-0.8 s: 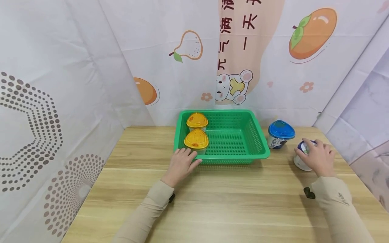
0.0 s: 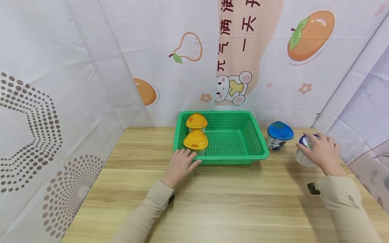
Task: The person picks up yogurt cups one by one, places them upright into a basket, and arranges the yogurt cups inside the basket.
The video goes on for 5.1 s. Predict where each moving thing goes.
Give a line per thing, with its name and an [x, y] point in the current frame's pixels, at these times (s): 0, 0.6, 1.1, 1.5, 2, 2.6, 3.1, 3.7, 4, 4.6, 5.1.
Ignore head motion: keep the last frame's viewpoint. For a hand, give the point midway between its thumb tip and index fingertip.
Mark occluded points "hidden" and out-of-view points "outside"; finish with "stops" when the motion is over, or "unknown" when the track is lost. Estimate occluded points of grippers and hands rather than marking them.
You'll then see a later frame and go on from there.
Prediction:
white yogurt cup with round navy-rimmed lid: [308, 150] [301, 137] [285, 130] [274, 126] [261, 122] [247, 122] [242, 122] [240, 122] [239, 121] [236, 122] [235, 126]
right hand: [302, 138] [294, 127] [278, 120] [266, 117] [254, 113] [239, 114] [234, 113] [231, 113] [230, 112] [228, 114] [226, 118]

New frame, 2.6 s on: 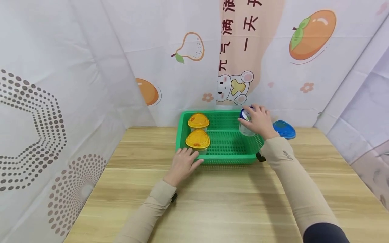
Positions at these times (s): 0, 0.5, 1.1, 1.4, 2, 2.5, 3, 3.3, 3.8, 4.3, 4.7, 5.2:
white yogurt cup with round navy-rimmed lid: [249, 122] [243, 121] [241, 121] [240, 120] [238, 122] [237, 125] [238, 128] stops
right hand: [241, 113] [235, 113] [233, 112] [232, 111] [230, 114] [228, 117] [229, 120] [229, 122] [229, 124] [227, 124] [230, 121] [234, 115]

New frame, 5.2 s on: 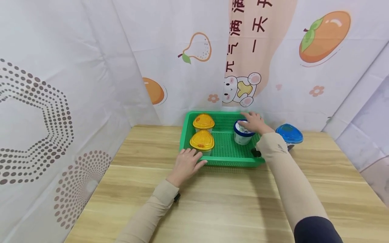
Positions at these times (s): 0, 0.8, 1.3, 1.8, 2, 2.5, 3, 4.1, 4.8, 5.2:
right hand: [240, 117] [260, 116] [272, 122] [277, 125] [278, 127] [278, 128] [277, 129] [277, 129] [279, 124] [280, 122]

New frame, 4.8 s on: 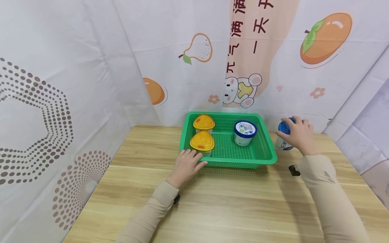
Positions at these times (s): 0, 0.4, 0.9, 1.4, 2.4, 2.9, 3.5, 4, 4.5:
yogurt cup with blue triangular lid: [286, 134] [287, 132] [284, 129] [275, 131] [260, 138] [256, 144] [253, 146] [251, 147] [249, 148]
right hand: [280, 126] [281, 123] [276, 121] [268, 125] [252, 131] [247, 139] [245, 144] [243, 146] [241, 146]

